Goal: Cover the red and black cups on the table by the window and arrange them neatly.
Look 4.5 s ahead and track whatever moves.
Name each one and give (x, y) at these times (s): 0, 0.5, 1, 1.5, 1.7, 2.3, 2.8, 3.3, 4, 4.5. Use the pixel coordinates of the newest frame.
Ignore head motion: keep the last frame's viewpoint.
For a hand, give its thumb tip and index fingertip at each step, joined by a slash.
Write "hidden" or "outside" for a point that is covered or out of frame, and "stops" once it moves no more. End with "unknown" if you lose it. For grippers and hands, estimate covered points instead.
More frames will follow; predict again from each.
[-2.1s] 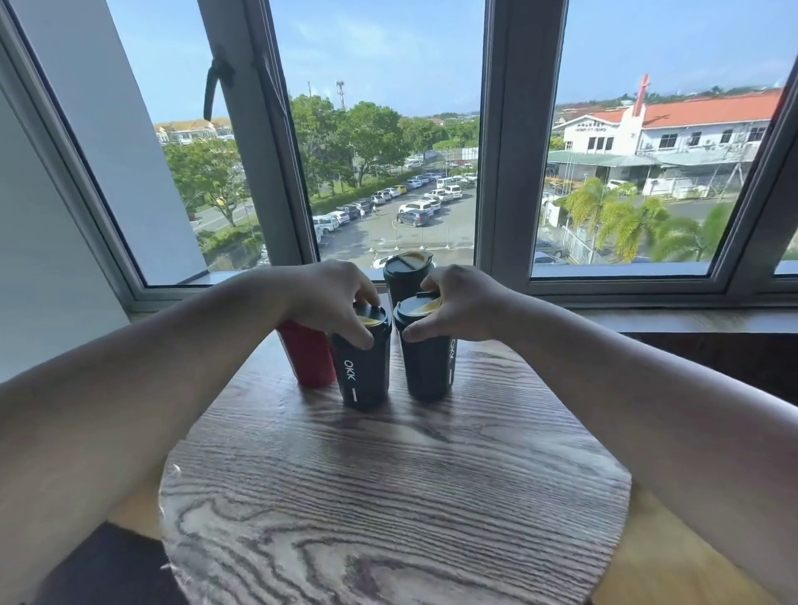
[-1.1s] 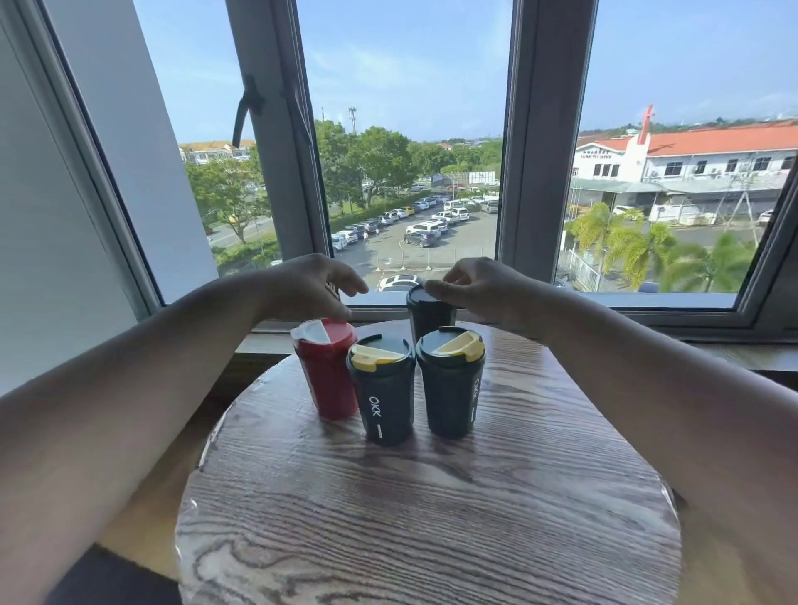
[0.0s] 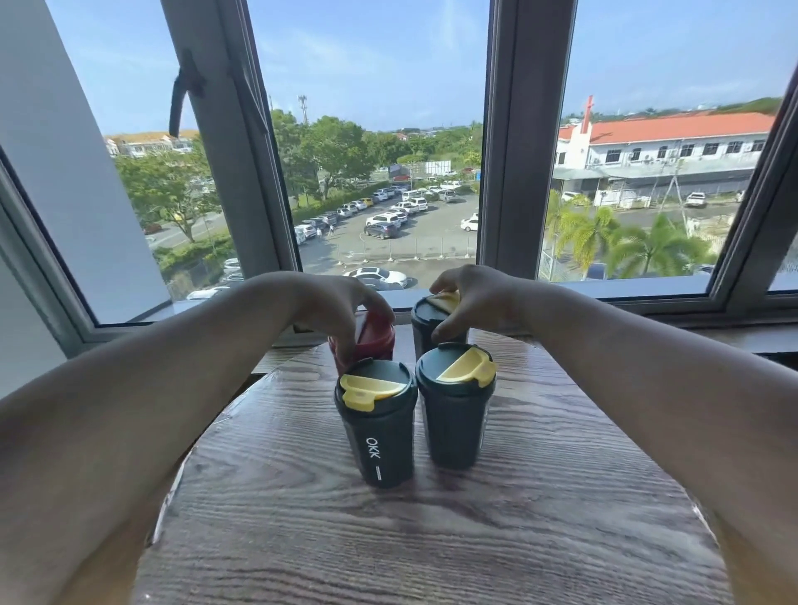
red cup with white lid flap: (365, 341) (381, 340) (381, 341) (373, 343) (374, 343) (385, 347) (385, 347) (385, 347) (385, 347) hidden
left hand: (349, 363)/(398, 325) (381, 354)/(408, 315) (376, 353)/(400, 318) (370, 349)/(393, 322) (371, 349)/(395, 322) (396, 347)/(387, 326) (403, 427)/(384, 371) (397, 414)/(376, 356) (404, 409)/(382, 353) (451, 353)/(440, 318)
right hand: (435, 341)/(434, 292) (439, 343)/(429, 300) (434, 336)/(420, 301) (433, 336)/(418, 315) (432, 340)/(422, 314) (442, 321)/(436, 307) (445, 407)/(447, 362) (437, 399)/(444, 355) (439, 397)/(448, 352) (491, 354)/(508, 328)

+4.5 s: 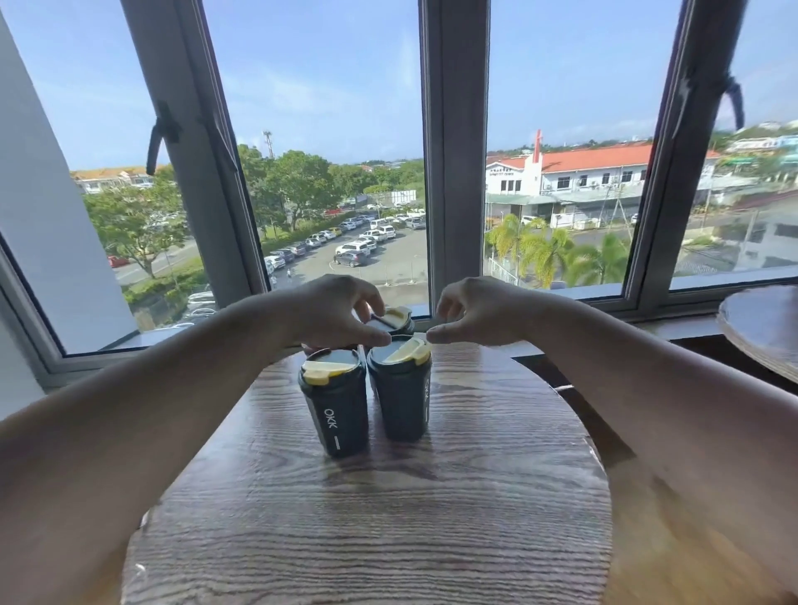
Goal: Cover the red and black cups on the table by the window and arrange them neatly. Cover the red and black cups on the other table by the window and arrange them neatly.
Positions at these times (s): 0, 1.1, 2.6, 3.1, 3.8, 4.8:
left hand: (392, 338)/(385, 314) outside outside outside outside outside
right hand: (423, 337)/(439, 319) outside outside outside outside outside

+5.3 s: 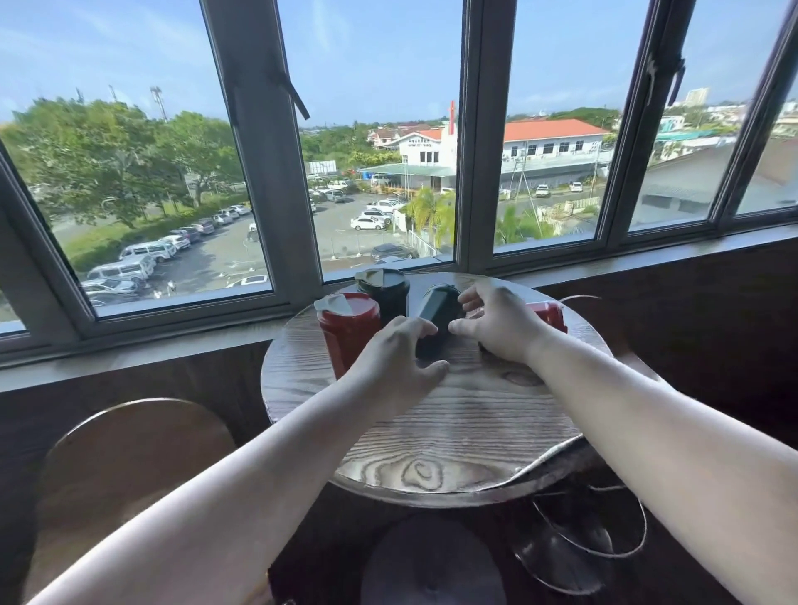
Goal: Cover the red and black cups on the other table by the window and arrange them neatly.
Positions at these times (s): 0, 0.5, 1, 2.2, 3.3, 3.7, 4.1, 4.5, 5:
red cup with white lid flap: (544, 319) (544, 319) (526, 321) (484, 331) stops
dark green cup with yellow lid flap: (436, 317) (436, 317) (436, 317) (436, 317) (447, 304) (446, 295) (457, 272) (474, 255) (475, 255)
left hand: (451, 360)/(437, 321) (534, 338)/(519, 296) (535, 339)/(522, 302) (467, 314)/(465, 280) (443, 300)/(447, 288) (443, 297)/(444, 289) (448, 283)/(448, 266) (452, 262)/(449, 251) (443, 272)/(439, 254)
right hand: (450, 325)/(463, 301) (540, 326)/(545, 298) (548, 344)/(540, 300) (524, 257)/(500, 266) (459, 305)/(453, 302) (455, 308)/(451, 303) (460, 288)/(456, 273) (456, 271)/(450, 255) (461, 271)/(449, 260)

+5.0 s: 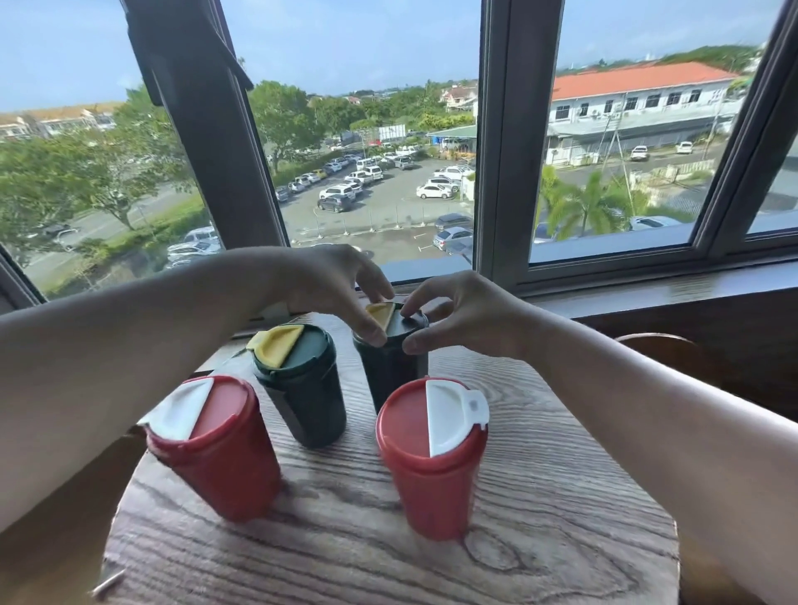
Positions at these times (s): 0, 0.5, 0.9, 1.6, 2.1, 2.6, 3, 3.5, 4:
red cup with white lid flap: (218, 449) (218, 449) (218, 449) (233, 454) (315, 468) (311, 467) (314, 459) stops
red cup with white lid flap: (433, 458) (433, 458) (433, 458) (432, 461) (398, 452) (401, 445) stops
dark green cup with yellow lid flap: (393, 353) (391, 369) (375, 407) stops
left hand: (382, 343)/(397, 300) (372, 355)/(406, 303) (279, 391)/(309, 333) (234, 467)/(246, 379) (355, 480)/(288, 437) (328, 502)/(287, 443) (338, 469)/(274, 442) (338, 453)/(251, 430) (282, 360)/(302, 305)
right hand: (406, 348)/(403, 317) (406, 352)/(410, 326) (411, 345)/(414, 332) (396, 500)/(389, 397) (345, 471)/(388, 407) (376, 461)/(380, 383) (375, 450)/(380, 376) (362, 432)/(373, 379) (350, 336)/(358, 310)

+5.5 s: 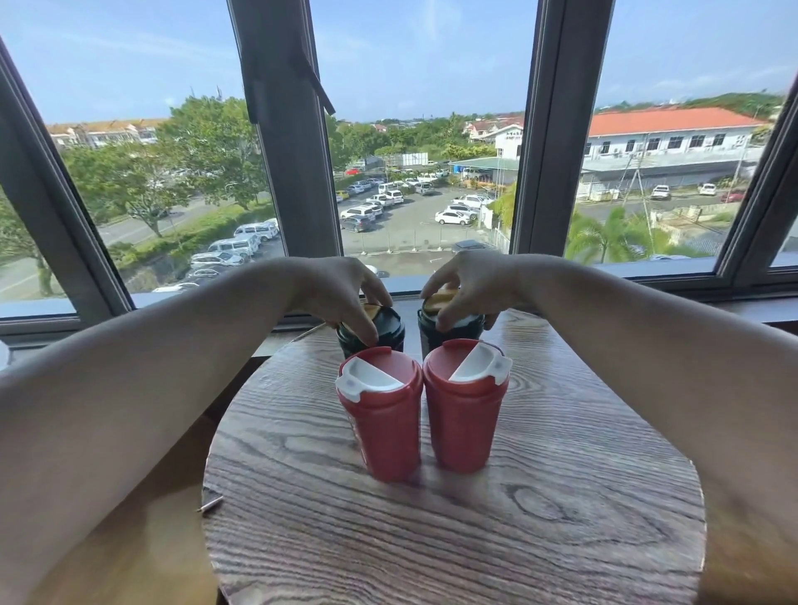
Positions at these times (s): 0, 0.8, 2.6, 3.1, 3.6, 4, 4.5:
red cup with white lid flap: (383, 415) (383, 415) (383, 415) (386, 415) (390, 414) (393, 384) (390, 382)
red cup with white lid flap: (465, 405) (465, 405) (465, 405) (467, 401) (468, 396) (463, 376) (459, 376)
dark green cup with yellow lid flap: (373, 332) (387, 326) (402, 320) stops
left hand: (378, 340)/(395, 307) (373, 334)/(395, 309) (390, 319)/(407, 286) unknown
right hand: (438, 327)/(422, 300) (457, 329)/(434, 295) (467, 307)/(444, 277) unknown

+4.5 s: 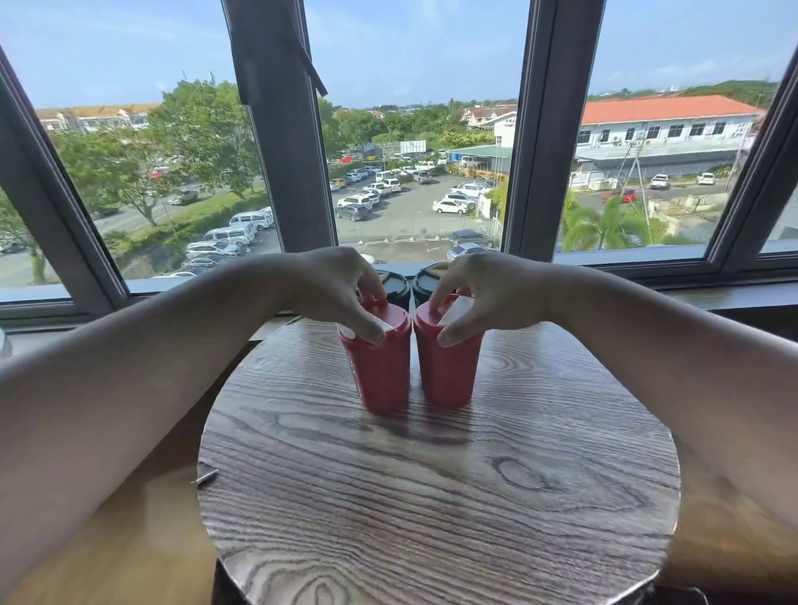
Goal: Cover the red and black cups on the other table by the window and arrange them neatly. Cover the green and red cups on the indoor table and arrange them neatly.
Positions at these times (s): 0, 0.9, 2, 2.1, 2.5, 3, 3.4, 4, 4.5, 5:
red cup with white lid flap: (379, 359) (384, 361) (404, 396) hidden hidden hidden hidden hidden hidden hidden
red cup with white lid flap: (448, 354) (452, 354) (462, 389) (462, 389) hidden hidden hidden hidden hidden hidden
left hand: (388, 335)/(386, 305) (393, 338)/(397, 302) outside outside unknown
right hand: (438, 339)/(433, 316) (444, 338)/(431, 313) outside outside unknown

